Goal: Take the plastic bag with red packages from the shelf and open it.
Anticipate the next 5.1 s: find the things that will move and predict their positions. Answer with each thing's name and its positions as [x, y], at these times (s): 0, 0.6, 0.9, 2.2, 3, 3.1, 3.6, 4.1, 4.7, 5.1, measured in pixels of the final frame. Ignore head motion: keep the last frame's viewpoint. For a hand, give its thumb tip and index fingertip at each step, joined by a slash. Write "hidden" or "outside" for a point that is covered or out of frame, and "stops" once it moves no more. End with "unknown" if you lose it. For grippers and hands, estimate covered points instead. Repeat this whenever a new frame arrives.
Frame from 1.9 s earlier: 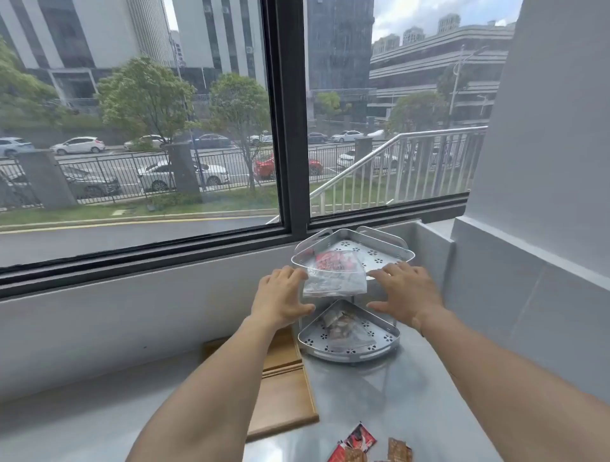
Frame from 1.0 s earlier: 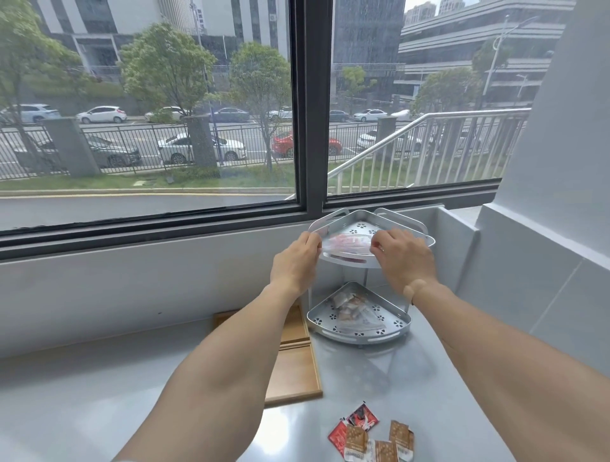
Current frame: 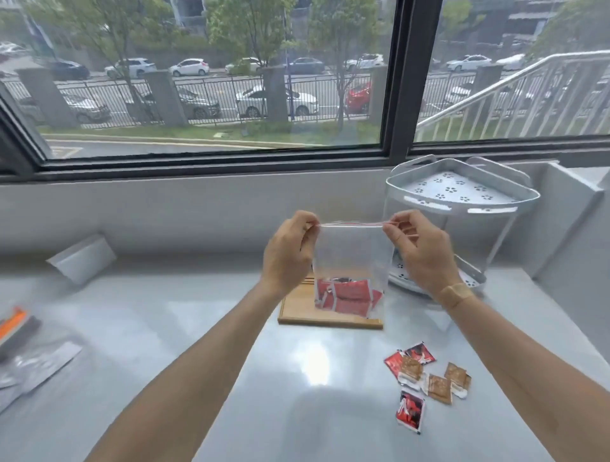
clear zip plastic bag: [351, 270] [318, 384] [315, 398] [311, 394] [311, 392] [310, 392] [312, 395] [313, 394] [316, 367] [309, 348]
bunch of red packets: [347, 296] [311, 396] [308, 399] hidden hidden hidden hidden hidden [313, 366] [299, 369]
left hand: [313, 233]/[315, 232] [287, 360]/[292, 360] [297, 364]/[303, 366] [310, 391]/[311, 392] [311, 386]/[308, 387] [306, 385]/[307, 390] [314, 388]/[311, 393] [310, 381]/[308, 391] [283, 347]/[278, 351] [296, 330]/[295, 339]
right hand: [384, 233]/[387, 232] [349, 378]/[349, 379] [330, 393]/[329, 396] [314, 387]/[312, 395] [317, 381]/[311, 385] [319, 379]/[313, 381] [310, 375]/[314, 387] [320, 381]/[321, 393] [359, 348]/[367, 349] [328, 326]/[333, 322]

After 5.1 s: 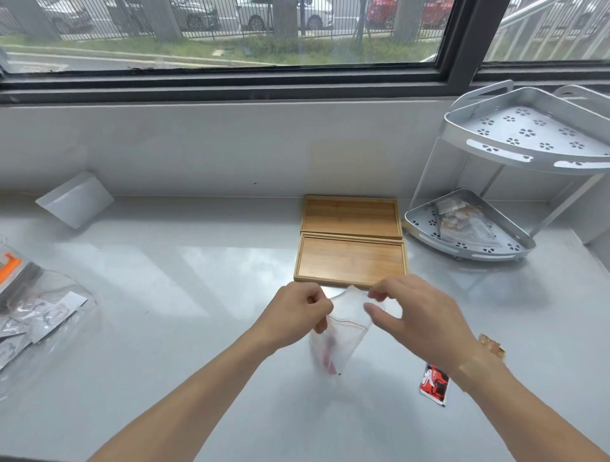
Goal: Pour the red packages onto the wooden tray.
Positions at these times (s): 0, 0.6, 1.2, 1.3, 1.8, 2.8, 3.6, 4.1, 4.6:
clear zip plastic bag: [341, 329] [323, 281] [337, 247] [337, 246] [337, 234] [330, 216] [571, 364] outside outside
bunch of red packets: [329, 351] [332, 301] [310, 271] [308, 266] [322, 248] [349, 256] stops
left hand: [325, 305]/[324, 316] [304, 311]/[313, 319] [290, 261]/[297, 267] [287, 249]/[293, 256] [302, 211]/[304, 218] [300, 187]/[303, 189] [493, 313]/[505, 308] outside outside
right hand: [366, 306]/[371, 299] [319, 258]/[317, 261] [376, 226]/[376, 226] [378, 232]/[378, 235] [370, 254]/[370, 258] [360, 246]/[361, 247] outside outside outside

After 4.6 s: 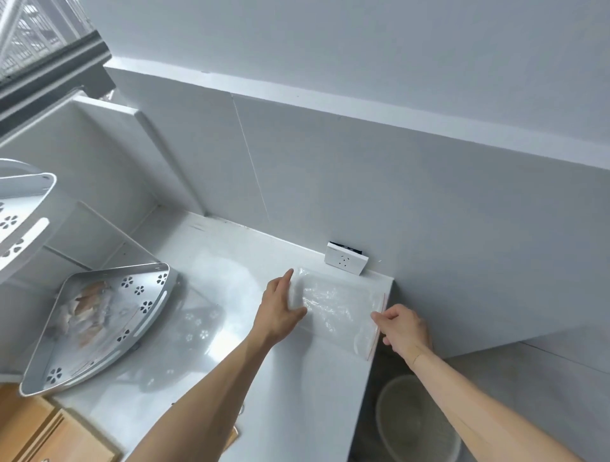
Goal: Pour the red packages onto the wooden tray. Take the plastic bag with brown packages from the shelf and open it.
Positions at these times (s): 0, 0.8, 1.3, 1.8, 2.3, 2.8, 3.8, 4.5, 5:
clear zip plastic bag: [334, 312] [317, 299] stops
clear zip plastic bag: [86, 319] [86, 319] [86, 319] [86, 319] [76, 325] [19, 401] outside outside outside
bunch of brown packets: [86, 311] [86, 311] [86, 311] [86, 311] [82, 319] [41, 387] outside outside outside
left hand: [303, 307]/[288, 270] [156, 434]/[142, 406] [65, 424]/[49, 395] [83, 373]/[75, 350] [41, 383]/[54, 366] outside outside outside outside
right hand: [373, 311]/[381, 322] [247, 361]/[246, 342] [146, 342]/[142, 324] [143, 315]/[130, 311] [139, 309]/[133, 317] [23, 364]/[34, 365] outside outside outside

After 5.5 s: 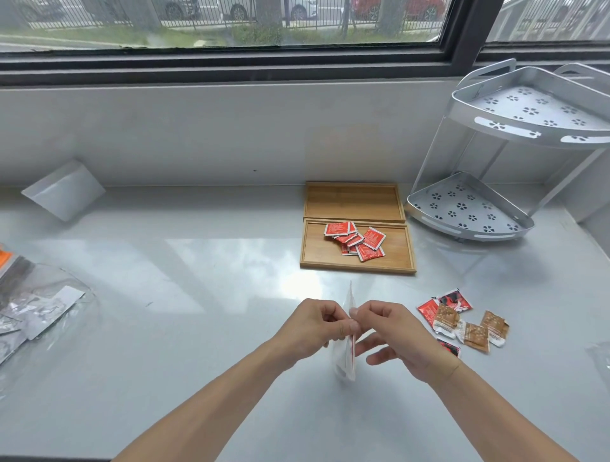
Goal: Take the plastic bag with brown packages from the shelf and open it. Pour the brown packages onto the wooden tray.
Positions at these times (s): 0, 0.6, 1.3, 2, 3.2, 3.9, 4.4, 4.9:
clear zip plastic bag: [345, 341] [346, 338] [336, 317] [304, 256] [334, 173] [335, 154] [350, 151] [465, 223]
bunch of brown packets: [345, 362] [342, 360] [329, 345] [314, 285] [331, 197] [338, 206] [334, 201] [334, 201]
left hand: [361, 324]/[350, 331] [346, 316]/[340, 325] [318, 295]/[310, 304] [290, 294]/[302, 301] [312, 155]/[309, 156] [331, 117]/[327, 120] [331, 127]/[324, 129] [411, 205]/[405, 198]
right hand: [351, 312]/[351, 329] [358, 316]/[359, 326] [366, 292]/[367, 291] [298, 229]/[300, 233] [363, 189]/[363, 191] [353, 188]/[349, 192] [378, 173]/[372, 182] [491, 248]/[502, 247]

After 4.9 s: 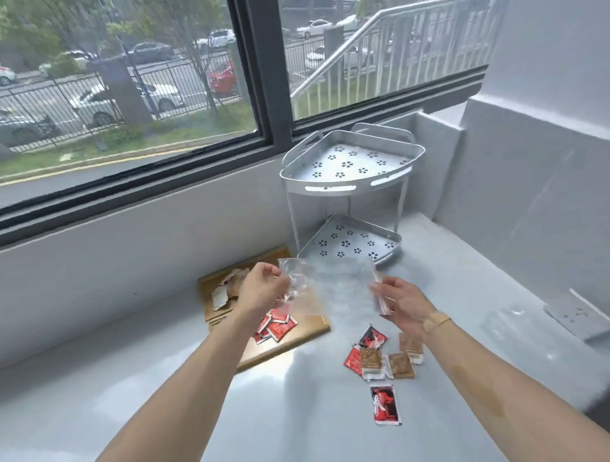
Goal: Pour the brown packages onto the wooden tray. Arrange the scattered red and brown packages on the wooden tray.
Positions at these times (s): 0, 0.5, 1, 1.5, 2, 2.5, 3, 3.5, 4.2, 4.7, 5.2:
clear zip plastic bag: [332, 286] [506, 335] [533, 380] [541, 383] [512, 388] stops
red and black packet: [384, 404] [384, 404] [384, 404] [384, 404] [384, 404] [384, 404] [384, 405] [345, 367] [347, 362] [351, 361] [351, 364]
brown and white packet: [412, 347] [412, 347] [412, 347] [412, 347] [412, 347] [412, 347] [411, 350] [395, 328] [400, 336] [403, 341] [403, 341]
left hand: [288, 280]/[280, 277] [432, 306]/[432, 301] [463, 332]/[467, 329] [464, 329]/[460, 316] [383, 341]/[374, 331] [390, 388]/[365, 391] [383, 405]/[370, 397] [349, 366]/[343, 350] [350, 361]/[344, 346] [358, 367]/[347, 357] [361, 369]/[350, 355]
right hand: [369, 288]/[376, 284] [537, 368]/[541, 373] [560, 423]/[562, 447] [562, 409]/[603, 437] [452, 358]/[448, 354] [414, 348]/[395, 327] [419, 353]/[404, 345] [401, 332]/[383, 323] [399, 333]/[372, 322] [384, 337]/[366, 323] [385, 331]/[379, 331]

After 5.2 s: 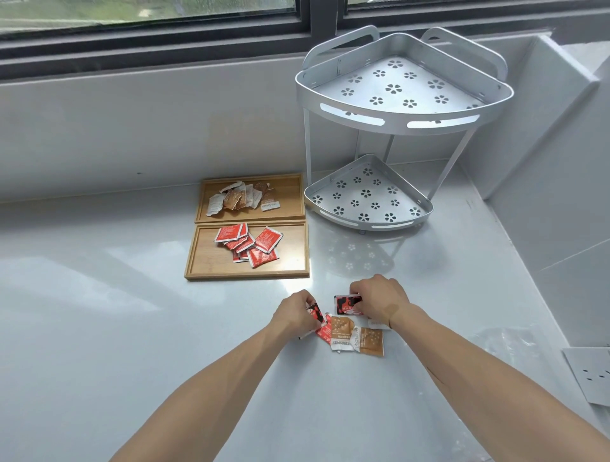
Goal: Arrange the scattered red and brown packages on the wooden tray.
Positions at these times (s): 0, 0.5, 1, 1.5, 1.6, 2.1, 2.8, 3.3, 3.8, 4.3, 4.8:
red and black packet: [314, 315] [320, 323] [299, 313] [225, 293] [211, 286] [204, 257] stops
red and black packet: [348, 305] [350, 306] [336, 297] [293, 275] [284, 269] [272, 259] stops
red packet: [325, 329] [333, 339] [316, 323] [235, 301] [220, 293] [216, 259] [222, 256] stops
brown and white packet: [377, 325] [377, 325] [377, 325] [377, 325] [377, 325] [377, 325] [377, 325] [378, 320] [379, 314] [389, 317] [408, 310]
brown and white packet: [342, 331] [342, 331] [342, 331] [342, 331] [342, 331] [342, 331] [342, 331] [342, 331] [347, 342] [345, 342] [378, 340]
left hand: [319, 324]/[314, 307] [324, 335]/[323, 330] [307, 318]/[300, 315] [229, 288]/[226, 282] [215, 279]/[214, 274] [206, 247]/[206, 245] [210, 246]/[204, 237] [272, 291]/[268, 284] [339, 340]/[345, 315] [334, 336]/[336, 328] [373, 345]/[372, 316]
right hand: [360, 299]/[356, 296] [366, 303]/[361, 304] [348, 298]/[344, 297] [296, 280]/[294, 271] [288, 274]/[286, 267] [276, 254]/[274, 254] [276, 256]/[285, 244] [351, 292]/[355, 279] [390, 321]/[368, 302] [398, 320]/[389, 304] [413, 309]/[407, 297]

